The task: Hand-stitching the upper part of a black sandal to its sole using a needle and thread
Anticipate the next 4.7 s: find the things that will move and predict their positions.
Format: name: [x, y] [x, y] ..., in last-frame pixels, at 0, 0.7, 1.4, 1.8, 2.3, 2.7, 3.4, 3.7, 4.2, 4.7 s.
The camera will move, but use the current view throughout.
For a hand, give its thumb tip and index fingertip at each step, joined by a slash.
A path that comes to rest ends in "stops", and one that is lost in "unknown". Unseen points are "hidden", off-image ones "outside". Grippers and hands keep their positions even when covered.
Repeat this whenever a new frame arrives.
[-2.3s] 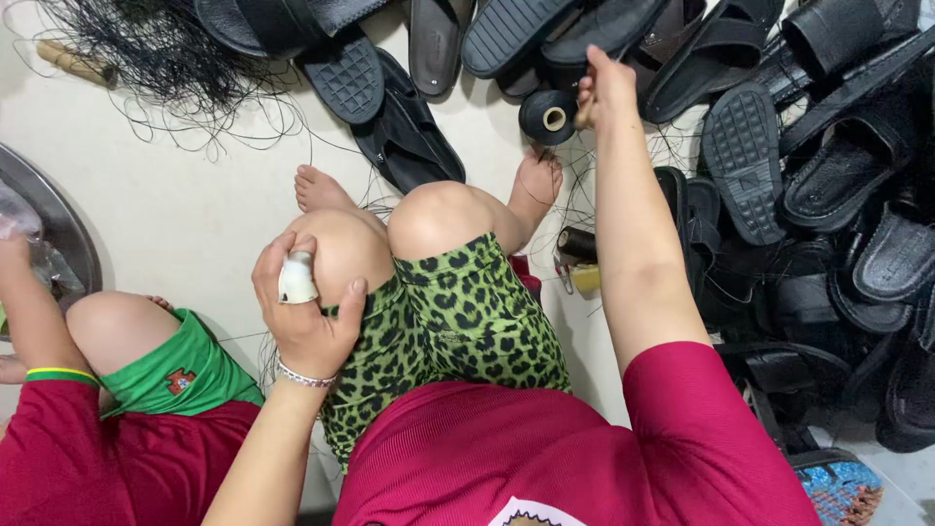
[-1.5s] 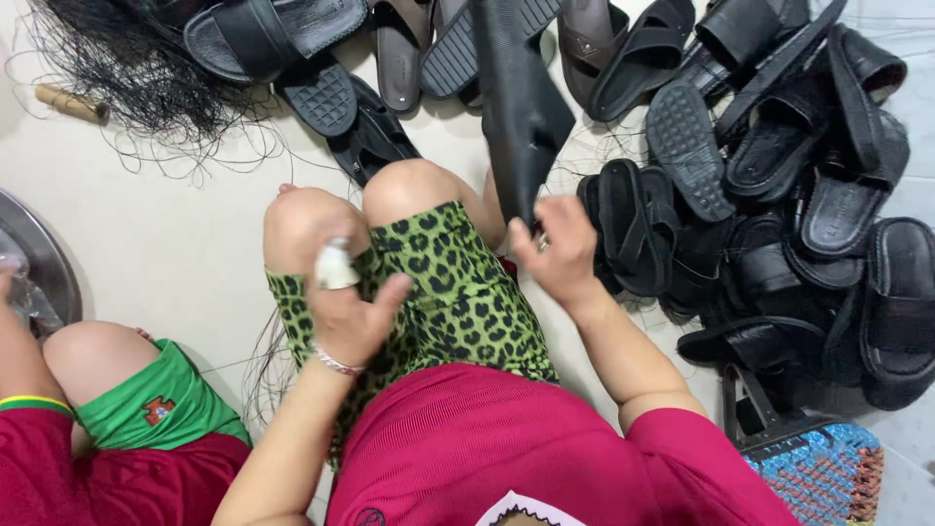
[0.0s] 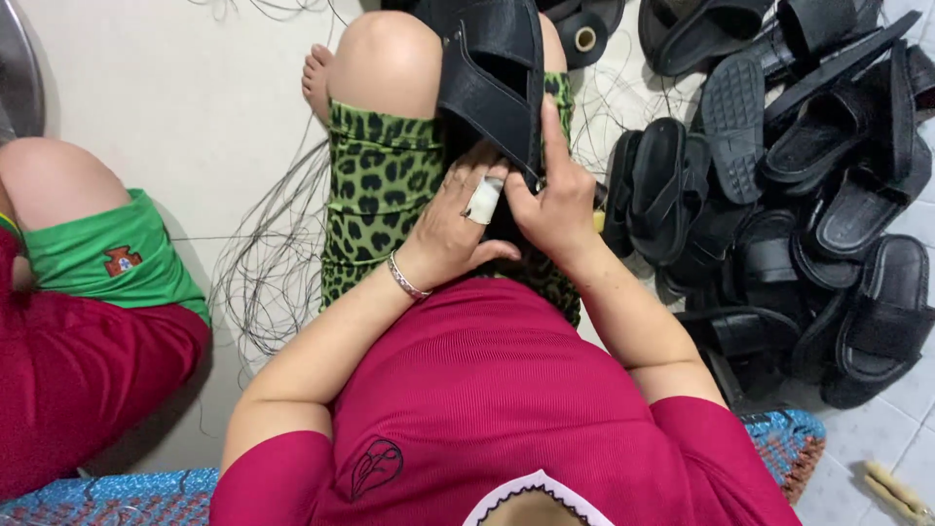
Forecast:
black cross-strap sandal: [494, 91] [496, 115] [506, 125] [501, 130] [489, 99] [496, 98] [491, 71] [492, 71] [506, 99] [481, 96]
wooden-handled stitching awl: [541, 186] [612, 154] [576, 227] [568, 227] [568, 237] [568, 246] stops
strand of black thread: hidden hidden hidden hidden hidden hidden hidden hidden [302, 58] [312, 129]
left hand: [520, 250]/[505, 169] [517, 246]/[503, 150] [522, 243]/[498, 146] [519, 240]/[506, 151] [521, 243]/[507, 161] [313, 85]/[312, 78] [393, 138]/[397, 133] [347, 82]/[322, 76] [309, 16]/[290, 35] [310, 101]/[310, 93]
right hand: [516, 173]/[554, 104] [592, 165]/[608, 98] [575, 246]/[540, 218] [563, 240]/[536, 212] [543, 236]/[534, 219] [561, 188]/[547, 187] [570, 155]/[561, 174] [570, 153]/[562, 173] [574, 160]/[566, 186] [632, 162]/[624, 145]

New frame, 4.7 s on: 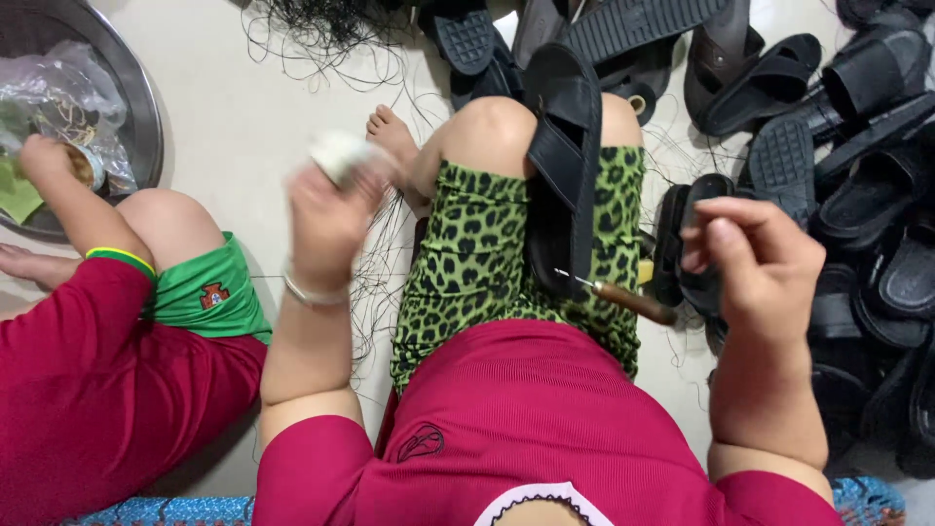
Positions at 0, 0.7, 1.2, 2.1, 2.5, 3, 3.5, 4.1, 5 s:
wooden-handled stitching awl: [621, 297] [579, 248] hidden hidden [814, 358] [738, 312] [847, 335] [703, 316] [742, 303]
strand of black thread: [383, 197] [535, 253] [544, 259] [696, 342] [500, 303] [489, 328] [544, 281] [544, 316] [529, 225]
left hand: [382, 170]/[382, 162] [519, 262]/[529, 248] [506, 262]/[523, 234] [671, 331]/[654, 320] outside/[9, 225] unknown
right hand: [720, 228]/[711, 208] [582, 257]/[587, 226] [640, 298]/[604, 264] [730, 446]/[690, 403] [738, 377]/[715, 343] [701, 325]/[697, 293] outside [641, 298]/[696, 239] [833, 284]/[793, 270]

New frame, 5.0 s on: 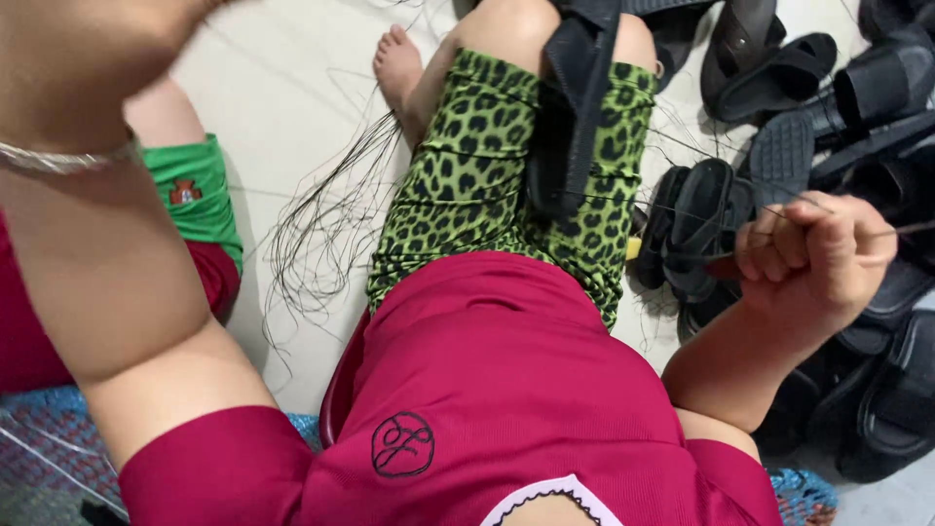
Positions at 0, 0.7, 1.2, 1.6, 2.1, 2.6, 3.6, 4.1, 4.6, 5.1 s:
wooden-handled stitching awl: [745, 263] [755, 230] [650, 228] [637, 229] [686, 205] [602, 192] [589, 187] [613, 210] [640, 236] [644, 217]
strand of black thread: [562, 146] [563, 69] [517, 182] [430, 164] [493, 177] [554, 195] [558, 189] [571, 171] [562, 187] [526, 213]
right hand: [843, 222]/[805, 213] [836, 172]/[826, 167] [609, 194]/[609, 187] [600, 196]/[599, 181] [679, 205]/[693, 156] [613, 209]/[592, 183] [600, 190]/[599, 172] [676, 226]/[652, 193] [610, 231]/[599, 243] [847, 185]/[861, 179]

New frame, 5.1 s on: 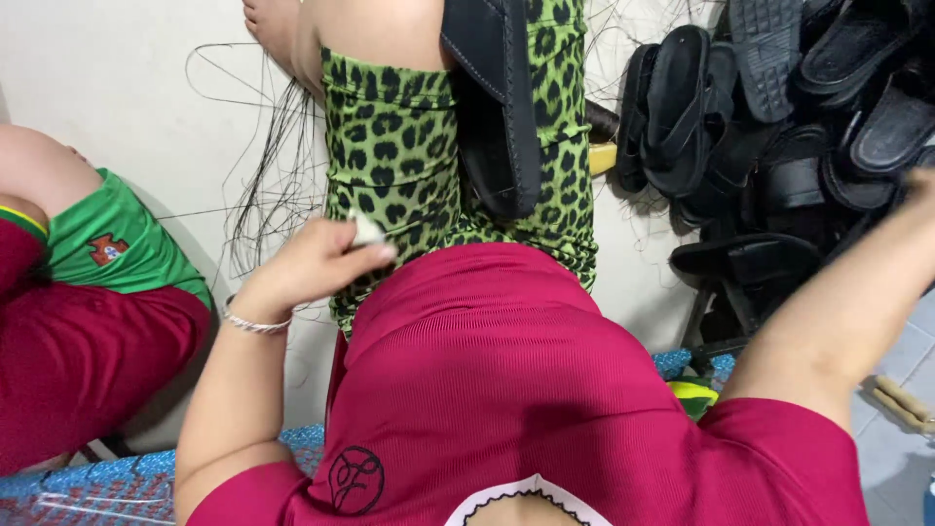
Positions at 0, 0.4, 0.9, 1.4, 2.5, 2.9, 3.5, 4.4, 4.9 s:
wooden-handled stitching awl: [603, 219] [603, 204] [602, 183] [549, 181] [555, 180] [540, 190] [641, 195] hidden hidden
strand of black thread: [475, 209] [260, 100] [512, 192] [403, 199] [399, 201] [497, 194] [531, 187] [499, 201] [425, 184]
left hand: [387, 252]/[381, 264] [155, 62]/[184, 3] [483, 185]/[490, 166] [200, 185]/[160, 168] [193, 183]/[150, 196] [493, 196]/[486, 212] [507, 199]/[516, 166] [488, 216]/[494, 176] [171, 163]/[164, 165]
right hand: [858, 51]/[876, 38] [562, 215]/[556, 210] [561, 160]/[545, 174] [581, 197]/[541, 170] [550, 197]/[553, 166] [544, 192]/[562, 190] [637, 214]/[592, 186] [518, 210]/[510, 198] outside

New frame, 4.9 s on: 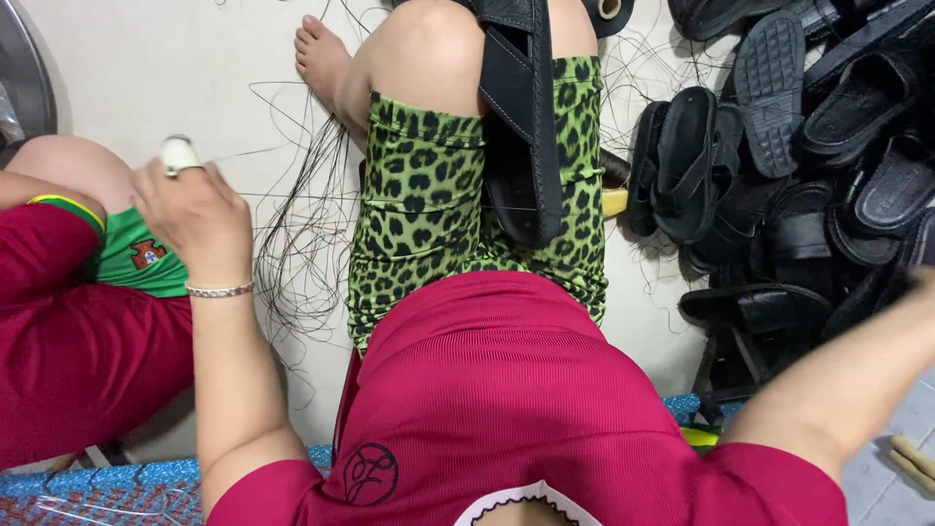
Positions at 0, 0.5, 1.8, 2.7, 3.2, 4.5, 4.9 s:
wooden-handled stitching awl: hidden [622, 207] [572, 201] [539, 201] [547, 211] hidden hidden
strand of black thread: [438, 205] [509, 244] [414, 209] [468, 212] [517, 215] [505, 225] [444, 178]
left hand: [208, 164]/[202, 165] [537, 318]/[544, 286] [187, 182]/[167, 171] [538, 218]/[523, 153] [520, 216]/[496, 233] [434, 254]/[440, 242] [209, 66]/[261, 60]
right hand: [926, 173]/[918, 162] [608, 201]/[600, 169] [597, 218]/[567, 185] [544, 207]/[552, 187] [568, 215]/[550, 198] [829, 137]/[838, 119] [615, 187]/[598, 217]

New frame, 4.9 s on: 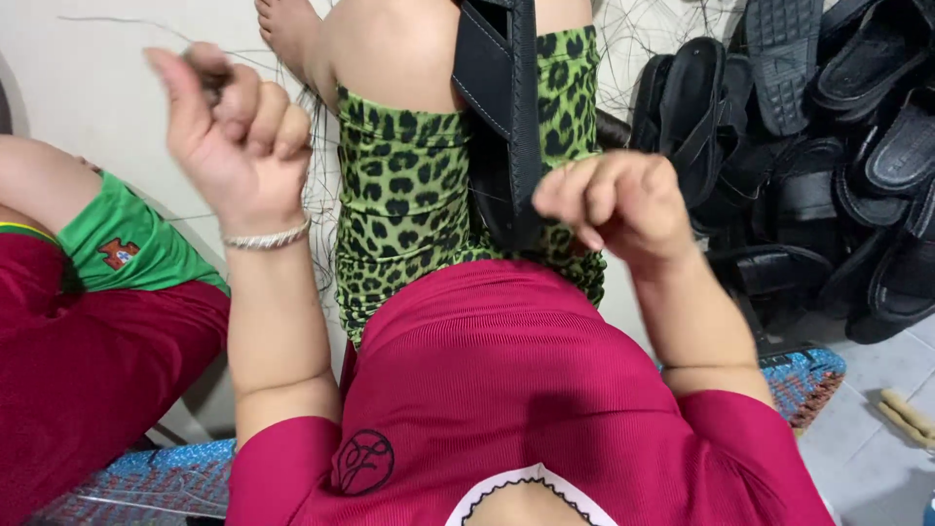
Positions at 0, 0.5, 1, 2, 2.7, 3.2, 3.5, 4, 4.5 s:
wooden-handled stitching awl: hidden [668, 119] [554, 182] [529, 183] [686, 233] [668, 208] [596, 220] [616, 192] [632, 168]
strand of black thread: [424, 178] [475, 197] [488, 195] [503, 189] [490, 180] [500, 179] [505, 190] [528, 177] [375, 184]
left hand: [147, 65]/[206, 55] [397, 205]/[407, 177] [468, 194]/[425, 108] [508, 194]/[501, 193] [446, 169]/[435, 146] [451, 171]/[452, 146] [461, 181]/[461, 156] [462, 225]/[465, 200] [319, 175]/[367, 159]
right hand: [613, 180]/[596, 212] [614, 152]/[618, 73] [589, 200]/[546, 174] [551, 186]/[541, 165] [632, 244]/[636, 241] [614, 210]/[623, 225] [556, 223]/[559, 234] [687, 98]/[681, 108] [625, 160]/[616, 125]

